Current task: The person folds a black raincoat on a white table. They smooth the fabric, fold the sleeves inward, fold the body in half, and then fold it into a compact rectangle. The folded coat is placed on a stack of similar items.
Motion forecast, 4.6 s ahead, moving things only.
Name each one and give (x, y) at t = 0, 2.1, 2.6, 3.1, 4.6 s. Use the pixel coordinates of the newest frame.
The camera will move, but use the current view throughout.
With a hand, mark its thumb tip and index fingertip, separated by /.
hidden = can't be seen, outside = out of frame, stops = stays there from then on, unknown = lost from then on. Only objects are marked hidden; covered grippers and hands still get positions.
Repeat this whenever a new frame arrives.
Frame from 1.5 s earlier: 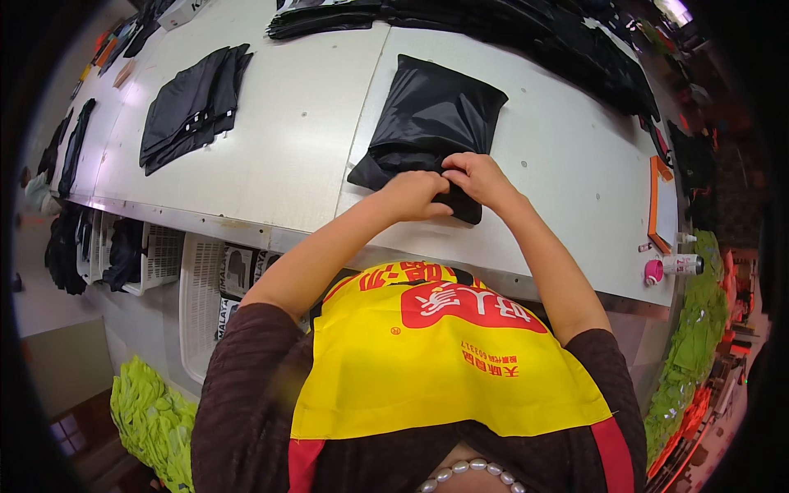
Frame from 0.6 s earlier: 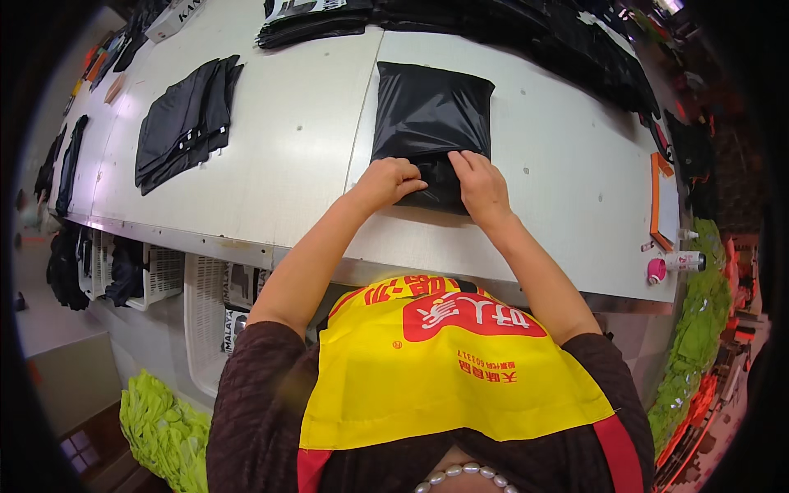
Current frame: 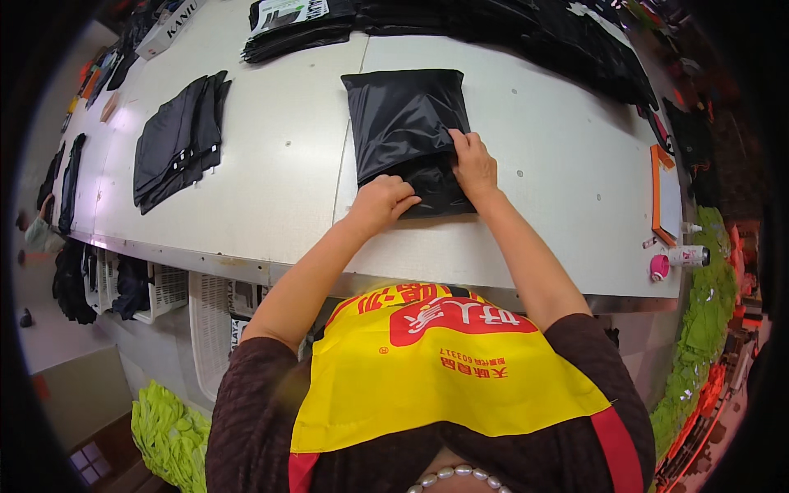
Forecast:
black HIMALAYA plastic package: (411, 138) (426, 144) (429, 144) (428, 142) (450, 148)
left hand: (415, 201)/(406, 197) (441, 197)/(434, 195) (443, 199)/(435, 197) (445, 198)/(438, 197) (448, 216)/(425, 160)
right hand: (456, 156)/(451, 130) (503, 180)/(500, 185) (498, 184)/(504, 189) (503, 179)/(504, 187) (518, 224)/(510, 190)

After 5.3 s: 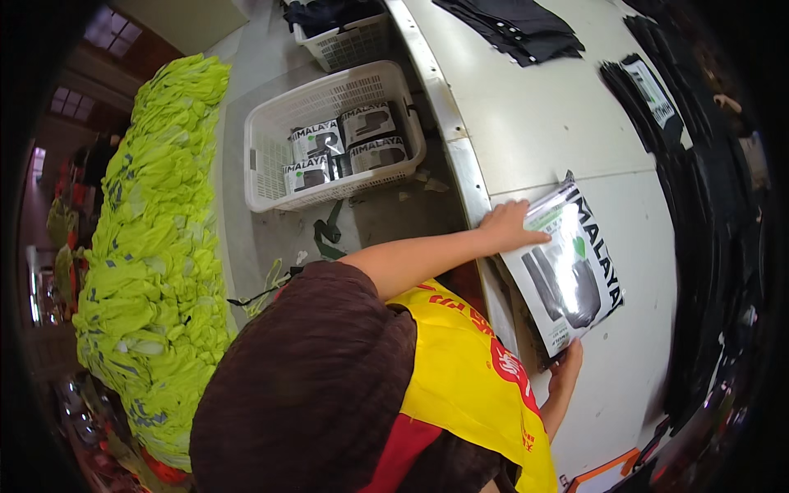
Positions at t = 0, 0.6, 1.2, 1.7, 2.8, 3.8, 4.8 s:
black HIMALAYA plastic package: (563, 267) (440, 212) (348, 97) (374, 127) stops
black raincoat: hidden hidden hidden hidden (428, 434) (434, 483) (429, 393)
left hand: (548, 242)/(528, 209) (370, 196)/(365, 188) (316, 105)/(309, 108) (348, 232)/(350, 227) (512, 459)/(540, 470) (475, 458)/(480, 449) (457, 213)/(521, 215)
right hand: (574, 337)/(571, 332) (448, 248)/(473, 229) (389, 97)/(408, 94) (392, 348)/(398, 353) (440, 469)/(433, 469) (448, 472)/(451, 460) (429, 460)/(443, 455)

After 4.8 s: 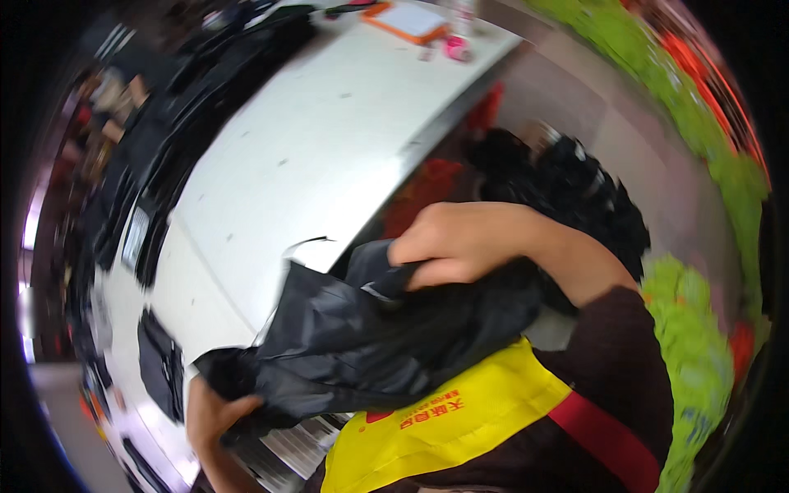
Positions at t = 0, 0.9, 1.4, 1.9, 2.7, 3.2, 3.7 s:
black raincoat: (370, 339) (227, 204) (275, 213) (275, 228) (276, 225) (281, 228) (271, 219)
left hand: (248, 399)/(221, 358) (58, 261)/(45, 274) (265, 284)/(235, 303) (251, 313)/(235, 313) (305, 299)/(291, 293) (289, 369)/(284, 365) (271, 245)/(255, 237)
right hand: (415, 302)/(409, 284) (226, 17)/(227, 24) (341, 215)/(335, 162) (376, 159)/(374, 156) (405, 166)/(395, 124) (429, 92)/(418, 80) (417, 124)/(411, 90)

